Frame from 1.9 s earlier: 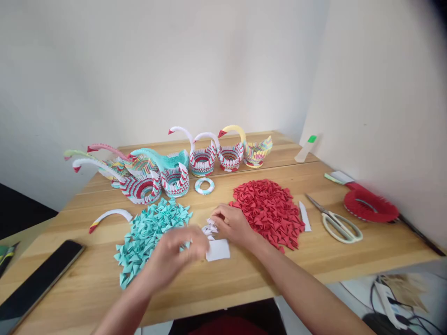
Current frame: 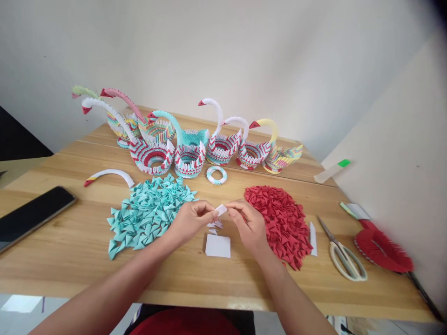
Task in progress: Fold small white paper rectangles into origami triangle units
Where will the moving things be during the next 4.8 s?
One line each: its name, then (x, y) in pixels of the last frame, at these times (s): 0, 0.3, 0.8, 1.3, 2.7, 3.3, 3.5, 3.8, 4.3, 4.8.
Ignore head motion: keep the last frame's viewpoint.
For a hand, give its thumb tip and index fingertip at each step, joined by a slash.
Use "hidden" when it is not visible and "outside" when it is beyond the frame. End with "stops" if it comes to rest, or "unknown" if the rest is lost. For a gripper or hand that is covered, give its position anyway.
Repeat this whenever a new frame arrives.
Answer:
left hand: (219, 214)/(217, 221) (222, 211)/(221, 217) (216, 204)/(216, 206) (217, 206)/(217, 215) (215, 213)/(215, 223) (221, 213)/(216, 218) (219, 210)/(215, 217) (221, 216)/(217, 220) (221, 212)/(218, 218) (218, 211)/(214, 217)
right hand: (230, 210)/(225, 210) (227, 210)/(225, 210) (225, 213)/(217, 203) (229, 213)/(220, 216) (225, 211)/(227, 213) (223, 211)/(223, 201) (221, 215)/(218, 205) (224, 211)/(223, 207) (223, 210)/(222, 210) (227, 217)/(217, 215)

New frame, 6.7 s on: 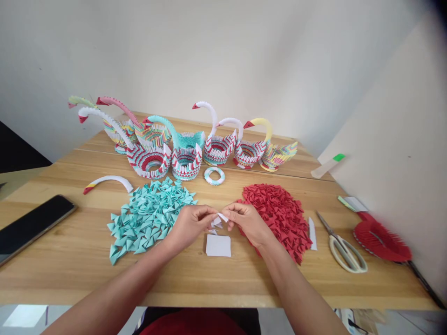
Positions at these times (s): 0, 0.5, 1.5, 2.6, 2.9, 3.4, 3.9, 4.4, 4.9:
small white folded paper piece: (222, 217) (218, 220) (219, 207) (219, 209) (224, 214) (218, 209) (216, 211) stops
right hand: (223, 212)/(222, 216) (221, 212)/(219, 216) (220, 211)/(222, 217) (224, 207)/(225, 217) (219, 213)/(222, 218) (223, 211)/(222, 210) (226, 209)/(218, 208) (226, 208)/(219, 218) (221, 213)/(220, 216)

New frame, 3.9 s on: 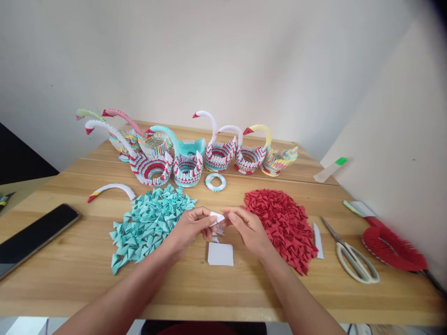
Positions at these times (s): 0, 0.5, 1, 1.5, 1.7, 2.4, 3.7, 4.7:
left hand: (219, 217)/(215, 223) (219, 218)/(216, 226) (222, 219)/(217, 228) (217, 214)/(212, 226) (217, 215)/(212, 227) (220, 220)/(219, 229) (218, 220)/(215, 230) (223, 227)/(222, 233)
right hand: (227, 216)/(219, 215) (227, 215)/(221, 225) (221, 220)/(221, 224) (227, 218)/(221, 218) (226, 222)/(218, 222) (225, 220)/(221, 224) (224, 218)/(218, 214) (224, 219)/(225, 226)

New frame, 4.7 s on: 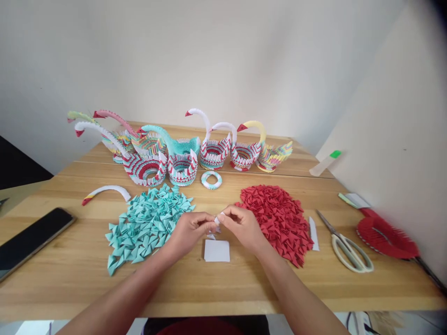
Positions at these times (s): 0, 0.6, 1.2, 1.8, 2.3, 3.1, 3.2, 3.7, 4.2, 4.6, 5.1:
left hand: (217, 224)/(217, 230) (217, 223)/(215, 225) (217, 223)/(216, 229) (214, 219)/(208, 226) (215, 224)/(212, 230) (215, 222)/(212, 228) (216, 225)/(213, 230) (217, 228)/(211, 234) (217, 217)/(214, 229) stops
right hand: (219, 216)/(220, 223) (221, 211)/(229, 226) (219, 215)/(226, 231) (219, 216)/(219, 227) (216, 218)/(221, 227) (217, 215)/(220, 223) (216, 217)/(219, 223) (215, 217)/(219, 226) (219, 214)/(221, 224) (219, 214)/(222, 225) (217, 216)/(218, 223)

